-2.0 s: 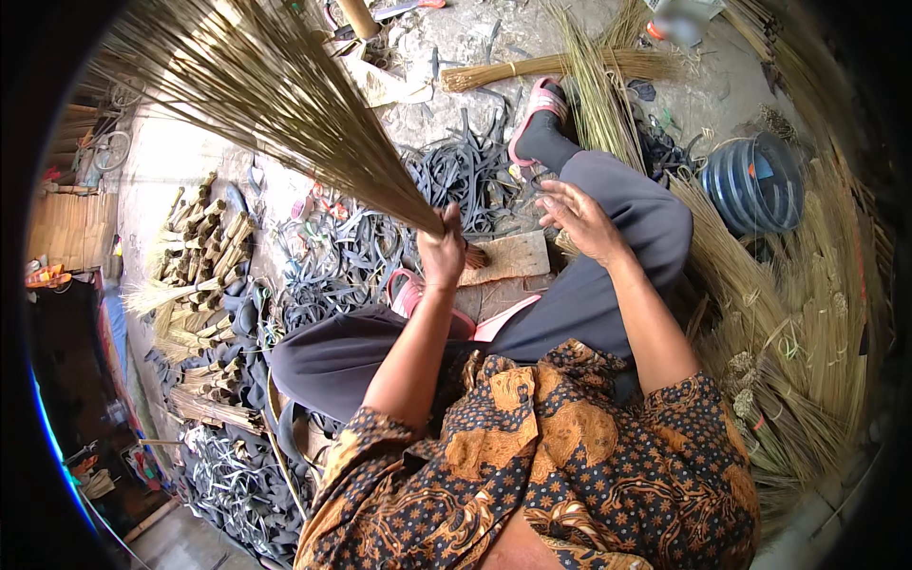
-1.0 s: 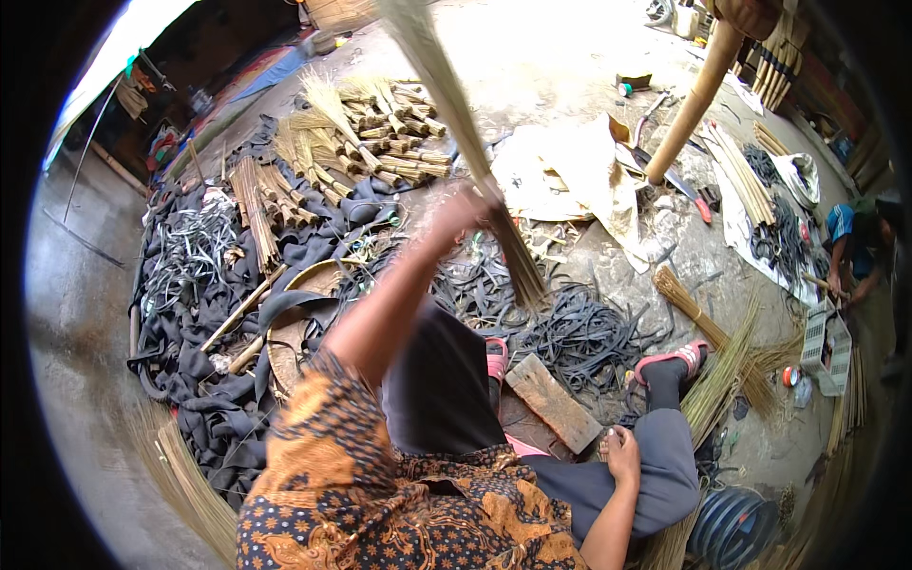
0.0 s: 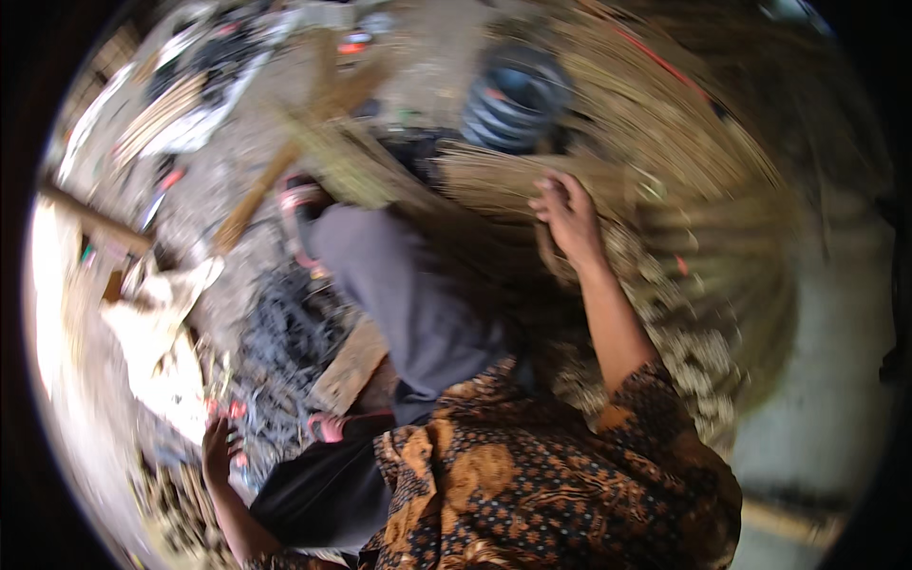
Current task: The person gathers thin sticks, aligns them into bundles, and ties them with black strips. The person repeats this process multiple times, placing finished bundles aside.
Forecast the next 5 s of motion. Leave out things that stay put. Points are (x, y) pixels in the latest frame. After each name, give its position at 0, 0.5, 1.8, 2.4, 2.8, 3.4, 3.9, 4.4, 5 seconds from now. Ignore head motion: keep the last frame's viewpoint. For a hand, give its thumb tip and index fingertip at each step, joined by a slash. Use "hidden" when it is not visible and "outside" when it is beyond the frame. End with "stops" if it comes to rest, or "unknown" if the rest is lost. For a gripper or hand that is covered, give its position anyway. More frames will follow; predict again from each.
bundle of thin sticks: hidden (748, 298) (705, 178) (249, 232) (221, 245) (298, 99) (303, 174) (317, 200) (139, 299)
pale green leaf tie: hidden hidden (601, 255) (435, 326) (387, 323) (333, 247) (292, 181) (512, 39) (300, 177)
left hand: (222, 418)/(226, 417) (213, 357)/(221, 366) (214, 313)/(218, 304) (303, 231)/(311, 236) (261, 236)/(273, 236) (352, 290)/(326, 256) (237, 361)/(223, 350) (214, 395)/(202, 382) (203, 372)/(210, 386)
right hand: (545, 181)/(543, 173) (731, 286)/(746, 296) (612, 224)/(618, 204) (413, 349)/(427, 299) (373, 338)/(367, 305) (254, 169)/(261, 144) (482, 70)/(440, 76) (489, 37)/(483, 46) (344, 289)/(330, 223)

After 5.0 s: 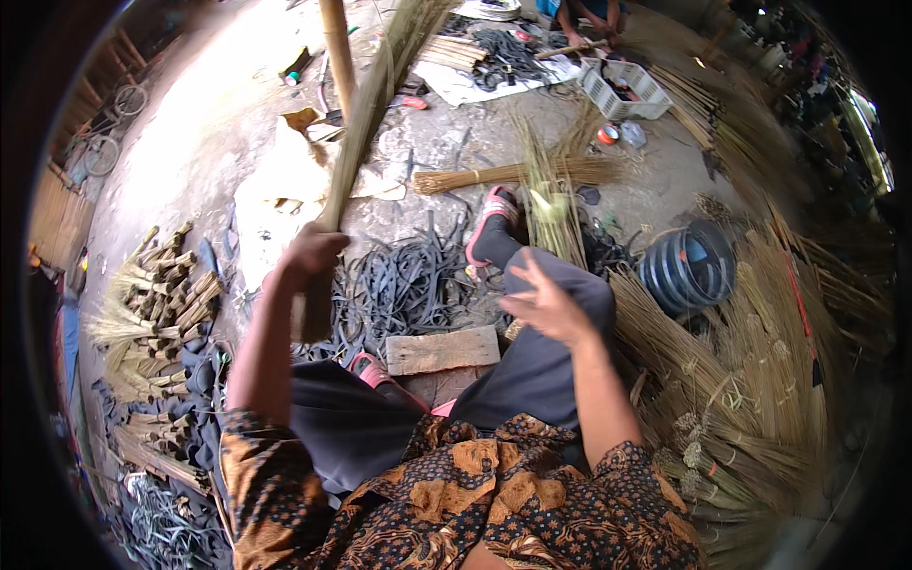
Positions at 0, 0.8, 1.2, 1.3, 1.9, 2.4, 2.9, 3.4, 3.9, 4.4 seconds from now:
bundle of thin sticks: (353, 150) (457, 268) (460, 270) (461, 272) (454, 273) (445, 272) (442, 262) (427, 230) (504, 204) (499, 188)
bundle of thin sticks: hidden hidden hidden hidden hidden (472, 276) (520, 240) (617, 260) (573, 213) (573, 213)
pale green leaf tie: (546, 204) hidden hidden hidden hidden hidden (470, 290) stops
left hand: (345, 244)/(338, 258) (473, 332)/(473, 330) (467, 327)/(470, 326) (466, 328)/(470, 327) (460, 329)/(465, 329) (461, 330)/(465, 333) (455, 323)/(449, 331) (449, 285)/(438, 297) (494, 309)/(482, 310) (482, 298)/(473, 279)
right hand: (516, 298)/(535, 250) (461, 314)/(462, 322) (463, 310)/(462, 314) (462, 311)/(460, 314) (463, 316)/(461, 319) (464, 314)/(463, 323) (505, 270)/(510, 276) (617, 325)/(623, 317) (595, 256)/(597, 238) (439, 228)/(432, 222)

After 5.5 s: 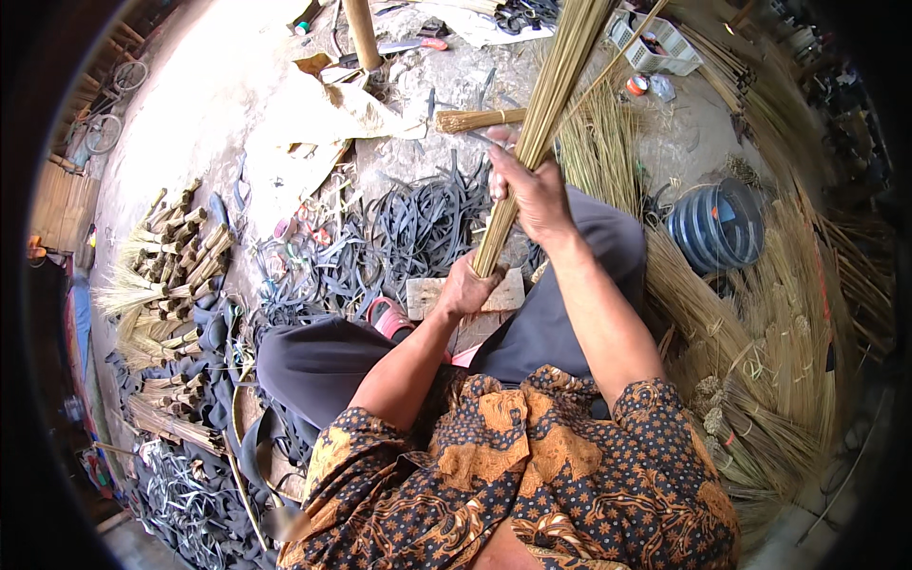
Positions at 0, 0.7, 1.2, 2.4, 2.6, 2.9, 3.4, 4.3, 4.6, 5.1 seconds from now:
bundle of thin sticks: (542, 125) (553, 60) (530, 89) (374, 96) (396, 96) (455, 78) (451, 100) (499, 128) (478, 126) (484, 91)
black rubber strip: hidden hidden hidden (441, 213) (426, 167) (376, 164) (385, 184) (421, 198) (405, 203) (416, 204)
left hand: (506, 271)/(494, 270) (506, 264)/(491, 256) (474, 227)/(459, 213) (346, 187)/(332, 180) (357, 187)/(340, 184) (381, 183)/(359, 168) (388, 199)/(374, 190) (428, 218)/(413, 222) (410, 213)/(400, 204) (424, 229)/(410, 222)
right hand: (494, 159)/(491, 139) (474, 177)/(470, 178) (475, 136)/(455, 136) (438, 209)/(431, 213) (428, 185)/(421, 190) (392, 182)/(387, 198) (397, 201)/(395, 222) (420, 197)/(430, 196) (399, 195)/(397, 207) (461, 234)/(470, 239)

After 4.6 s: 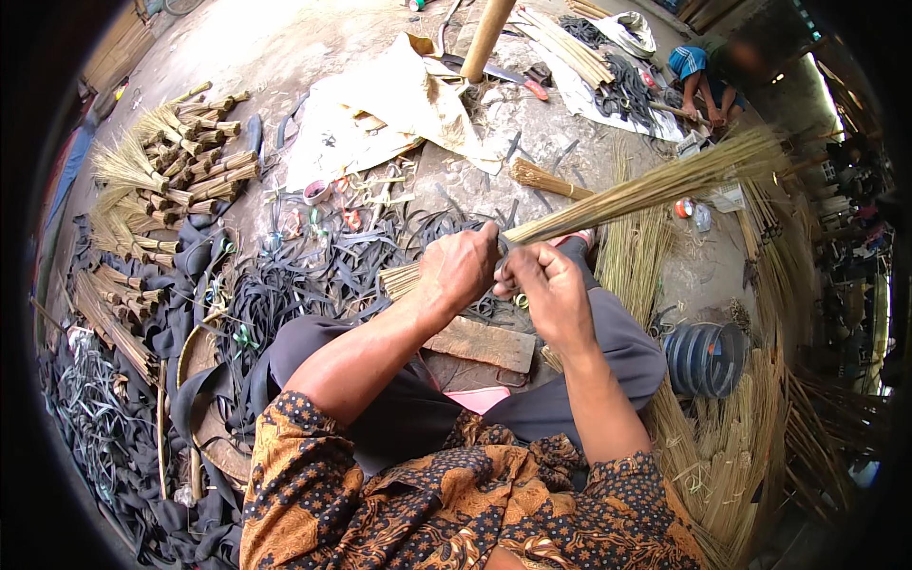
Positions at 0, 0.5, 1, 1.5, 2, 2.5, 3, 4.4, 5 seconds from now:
bundle of thin sticks: (591, 211) (625, 192) (622, 211) (595, 201) (631, 192) (612, 192) (579, 210) (591, 244) (594, 190)
black rubber strip: (503, 248) (514, 254) (513, 260) (502, 242) (519, 257) (504, 251) (509, 247) (524, 259) (548, 230)
left hand: (492, 255)/(485, 241) (515, 283)/(499, 267) (516, 283)/(498, 273) (488, 248)/(478, 236) (516, 287)/(507, 275) (514, 274)/(495, 258) (499, 254)/(486, 242) (530, 279)/(510, 257) (554, 247)/(537, 247)
right hand: (520, 246)/(505, 252) (544, 302)/(544, 307) (541, 270)/(538, 261) (513, 251)/(497, 271) (546, 299)/(540, 305) (545, 259)/(534, 252) (528, 261)/(520, 276) (542, 246)/(547, 235) (563, 251)/(560, 253)

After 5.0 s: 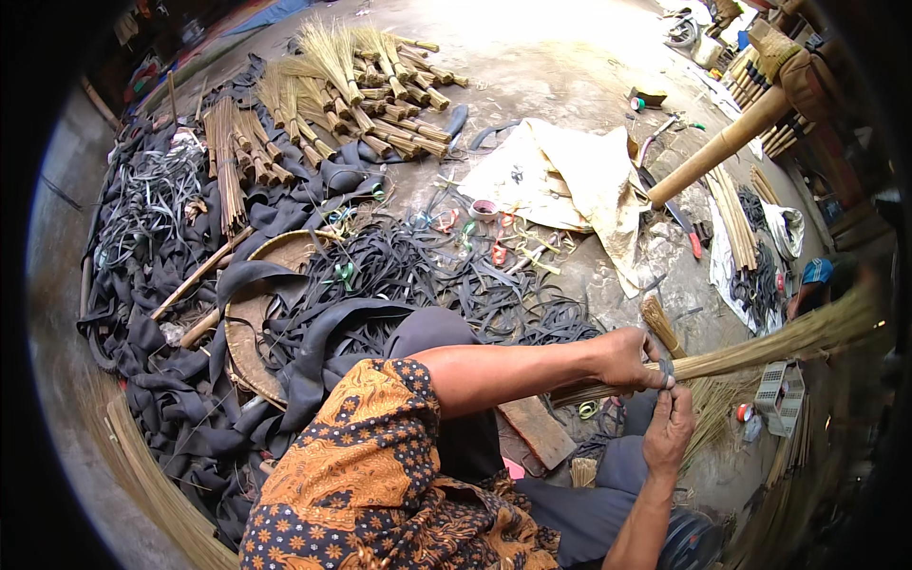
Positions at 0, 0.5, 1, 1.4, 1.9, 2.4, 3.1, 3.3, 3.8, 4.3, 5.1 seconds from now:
bundle of thin sticks: (715, 362) (716, 314) (732, 327) (704, 285) (712, 307) (611, 265) (553, 141) outside hidden hidden hidden
bundle of thin sticks: (712, 413) (712, 413) (712, 413) (712, 413) (712, 413) (712, 413) (712, 413) (712, 413) (712, 413) (712, 413) (672, 497)
black rubber strip: (667, 372) (660, 342) (655, 353) (638, 381) (648, 436) (585, 256) (457, 48) (433, 20) hidden hidden hidden
left hand: (665, 387)/(649, 380) (662, 353)/(649, 338) (655, 359)/(654, 350) (693, 356)/(684, 348) (713, 356)/(693, 361) (586, 376)/(569, 382) (559, 258)/(543, 250) (407, 13)/(383, 26) (508, 242)/(493, 240) (475, 220)/(467, 221) (483, 217)/(473, 218)
right hand: (667, 393)/(663, 394) (660, 367)/(668, 364) (662, 374)/(680, 368) (591, 391)/(598, 398) (577, 445)/(589, 404) (601, 441)/(597, 434) (578, 444)/(578, 439) (578, 444)/(579, 441) (664, 481)/(664, 471) (632, 526)/(626, 537) (604, 489)/(610, 507)

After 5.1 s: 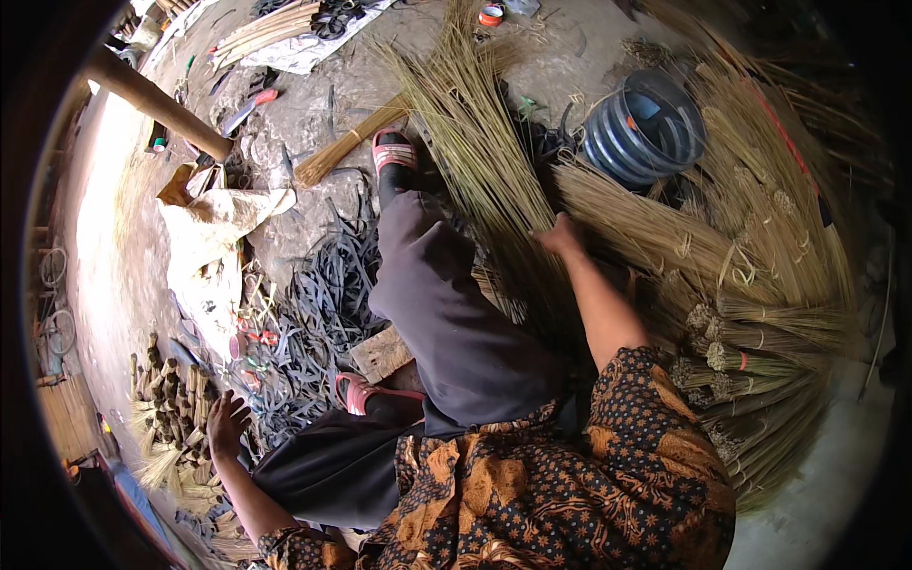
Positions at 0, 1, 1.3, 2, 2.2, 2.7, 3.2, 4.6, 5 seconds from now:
bundle of thin sticks: (520, 192) (529, 194) (527, 192) (531, 192) (529, 192) (547, 194) (559, 178) (205, 286) (233, 289)
left hand: (222, 394)/(230, 391) (223, 394)/(231, 390) (223, 393)/(232, 388) (223, 391)/(232, 387) (224, 395)/(233, 390) (223, 387)/(231, 382) (222, 383)/(230, 376) (278, 336)/(282, 337) (303, 321)/(312, 331)
right hand: (526, 234)/(560, 218) (534, 229)/(550, 220) (542, 226)/(556, 220) (551, 226)/(557, 221) (550, 228)/(556, 224) (553, 216)/(556, 216) (561, 197)/(571, 192) (321, 369)/(312, 343) (333, 355)/(325, 336)

